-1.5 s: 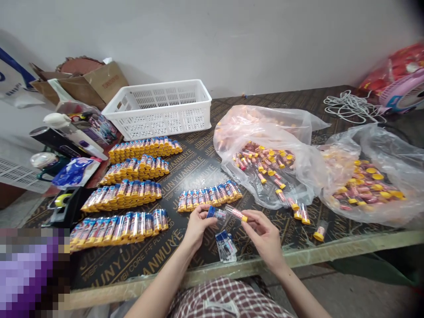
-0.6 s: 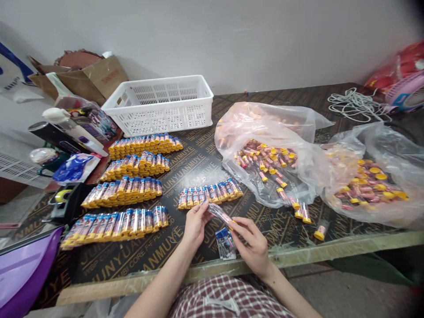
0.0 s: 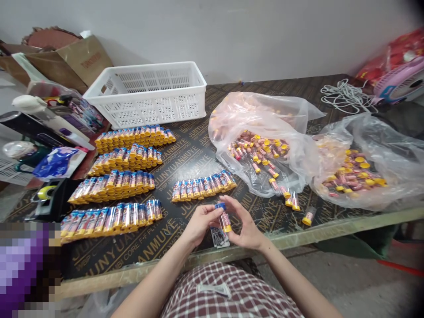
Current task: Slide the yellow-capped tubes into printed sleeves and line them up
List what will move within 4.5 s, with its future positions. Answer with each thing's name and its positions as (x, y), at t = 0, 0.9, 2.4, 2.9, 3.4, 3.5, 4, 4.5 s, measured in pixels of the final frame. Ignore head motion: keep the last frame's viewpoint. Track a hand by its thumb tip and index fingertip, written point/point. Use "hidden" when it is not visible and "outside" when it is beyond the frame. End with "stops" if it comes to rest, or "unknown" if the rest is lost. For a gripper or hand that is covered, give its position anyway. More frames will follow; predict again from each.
yellow-capped tube: hidden hidden hidden hidden (243, 189) (242, 192) (236, 212) (225, 212)
blue-topped printed sleeve: hidden hidden hidden hidden (204, 194) (206, 194) (210, 197) (214, 201)

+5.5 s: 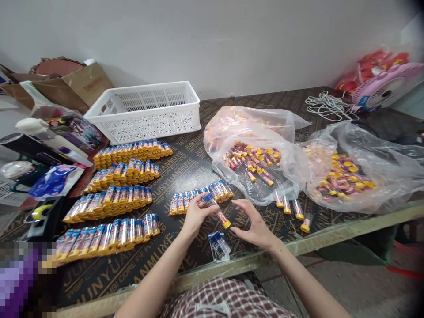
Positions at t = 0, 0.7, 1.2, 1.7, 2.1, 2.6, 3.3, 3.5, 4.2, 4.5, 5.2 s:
yellow-capped tube: (222, 217) (223, 226) (224, 227) (224, 226) (225, 223) hidden hidden hidden hidden hidden hidden
blue-topped printed sleeve: (214, 206) (221, 220) (221, 220) (222, 220) (223, 217) (211, 187) hidden hidden hidden hidden hidden
yellow-capped tube: hidden hidden hidden hidden hidden hidden hidden hidden (235, 205) (223, 210) (212, 222)
blue-topped printed sleeve: hidden hidden hidden hidden hidden hidden (219, 243) (218, 240) (205, 215) (202, 211) (205, 214)
left hand: (221, 207)/(212, 194) (224, 216)/(224, 223) (226, 218)/(226, 223) (225, 218)/(225, 223) (227, 215)/(225, 222) (216, 186)/(209, 178) (212, 235)/(213, 240) (210, 236)/(212, 238) (206, 214)/(203, 214) (198, 205)/(196, 210) (210, 212)/(209, 210)
right hand: (235, 226)/(231, 202) (230, 235)/(220, 203) (230, 237)/(224, 202) (230, 236)/(225, 201) (229, 234)/(226, 200) (248, 180)/(249, 174) (251, 178)/(253, 171) (254, 186)/(253, 180) (239, 209)/(237, 202) (233, 220)/(229, 212) (224, 229)/(214, 217)

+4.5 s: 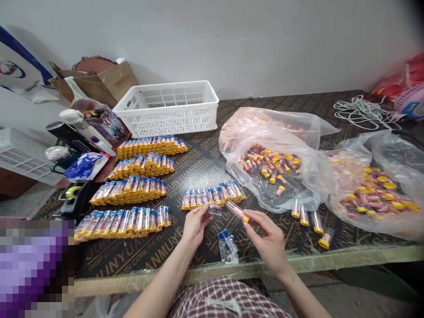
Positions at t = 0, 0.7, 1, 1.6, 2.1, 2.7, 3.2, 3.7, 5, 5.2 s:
yellow-capped tube: (237, 211) (225, 222) (230, 230) (232, 231) (233, 231) hidden hidden hidden hidden hidden
blue-topped printed sleeve: (214, 210) (218, 213) (228, 224) (231, 226) (231, 225) (217, 191) hidden hidden hidden hidden
yellow-capped tube: hidden hidden hidden hidden hidden hidden hidden (283, 194) (232, 213) (225, 219)
blue-topped printed sleeve: hidden hidden hidden hidden hidden hidden (227, 241) (225, 242) (213, 207) (216, 211)
left hand: (211, 204)/(209, 208) (223, 212)/(222, 210) (235, 226)/(235, 224) (234, 223)/(235, 226) (235, 224)/(236, 227) (223, 189)/(216, 182) (226, 241)/(220, 239) (217, 234)/(220, 236) (208, 201)/(208, 205) (211, 202)/(211, 206)
right hand: (247, 223)/(243, 214) (236, 230)/(227, 217) (236, 239)/(229, 206) (238, 243)/(231, 210) (239, 244)/(233, 210) (254, 217)/(258, 195) (274, 186)/(285, 181) (274, 194)/(274, 187) (243, 227)/(237, 216) (237, 232)/(230, 219)

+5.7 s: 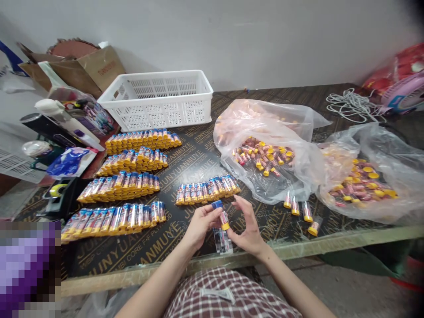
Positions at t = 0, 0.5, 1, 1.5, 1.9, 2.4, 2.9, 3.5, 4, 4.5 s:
blue-topped printed sleeve: (220, 212) (225, 219) (225, 218) (224, 217) (203, 185) hidden hidden hidden hidden hidden
blue-topped printed sleeve: hidden hidden hidden hidden hidden (224, 232) (221, 234) (218, 226) (217, 214) (206, 210)
left hand: (224, 210)/(225, 210) (231, 218)/(230, 217) (231, 216)/(231, 217) (229, 214)/(229, 216) (212, 184)/(205, 177) (222, 224)/(218, 224) (217, 230)/(217, 229) (216, 222)/(208, 221) (216, 211)/(214, 212) (202, 202)/(202, 208)
right hand: (231, 225)/(236, 200) (233, 235)/(229, 202) (233, 235)/(232, 201) (230, 234)/(231, 200) (242, 188)/(244, 176) (248, 161)/(248, 157) (237, 161)/(237, 154) (257, 195)/(252, 180) (263, 198)/(259, 193) (229, 225)/(226, 218)

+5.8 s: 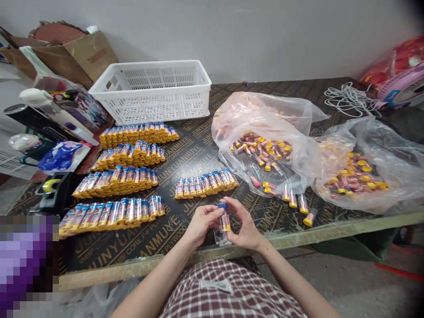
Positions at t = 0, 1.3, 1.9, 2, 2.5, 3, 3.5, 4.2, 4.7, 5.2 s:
yellow-capped tube: (225, 221) (222, 216) (202, 188) hidden hidden hidden hidden hidden hidden hidden
blue-topped printed sleeve: (224, 216) (221, 211) (201, 184) hidden hidden hidden hidden hidden hidden hidden
pink-capped tube: (253, 180) (253, 180) (253, 180) (253, 180) (260, 181) (240, 194) (229, 201) (223, 213) (226, 219) (223, 217)
blue-topped printed sleeve: hidden hidden hidden (220, 228) (222, 228) (210, 195) (209, 196) (220, 206) (224, 213) (221, 210)
left hand: (226, 210)/(225, 214) (222, 205)/(219, 210) (208, 187)/(205, 189) (218, 212)/(212, 215) (212, 223)/(212, 225) (212, 198)/(208, 197) (204, 192)/(204, 196) (223, 204)/(225, 204) (229, 212)/(230, 211) (226, 208)/(228, 210)
right hand: (229, 229)/(225, 200) (228, 228)/(230, 195) (258, 188)/(259, 179) (258, 184)/(258, 179) (264, 185)/(262, 180) (248, 202)/(247, 195) (238, 213)/(234, 204) (230, 218)/(230, 193) (232, 228)/(227, 197) (228, 226)/(228, 194)

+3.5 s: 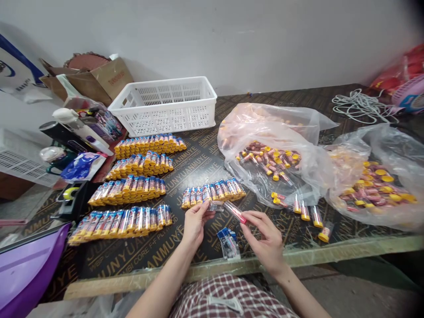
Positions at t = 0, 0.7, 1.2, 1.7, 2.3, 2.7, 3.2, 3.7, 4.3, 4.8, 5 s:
pink-capped tube: (235, 212) (230, 224) (233, 231) (230, 229) (213, 207) (203, 195) stops
blue-topped printed sleeve: (215, 207) (226, 217) (231, 225) (228, 222) (211, 202) (202, 192) stops
yellow-capped tube: hidden hidden hidden hidden hidden (276, 201) (284, 202) (242, 217) (226, 220) (219, 220) (221, 220)
blue-topped printed sleeve: hidden hidden hidden hidden hidden (227, 240) (228, 239) (216, 209) (213, 210) (212, 210) (219, 214)
yellow-capped tube: hidden hidden hidden hidden hidden hidden hidden (248, 243) (240, 231) stops
left hand: (211, 202)/(211, 206) (230, 215)/(232, 215) (236, 223)/(237, 223) (233, 219)/(235, 221) (207, 190)/(198, 187) (221, 237)/(221, 240) (222, 233)/(218, 234) (214, 205)/(213, 208) (207, 202)/(208, 208) (215, 206)/(213, 203) (222, 211)/(223, 212)
right hand: (245, 226)/(241, 216) (237, 230)/(236, 204) (239, 241)/(234, 208) (236, 239)/(235, 204) (260, 208)/(260, 191) (277, 203)/(271, 193) (281, 204)/(276, 198) (242, 217)/(246, 213) (228, 228)/(227, 221) (227, 229)/(221, 216) (227, 227)/(224, 200)

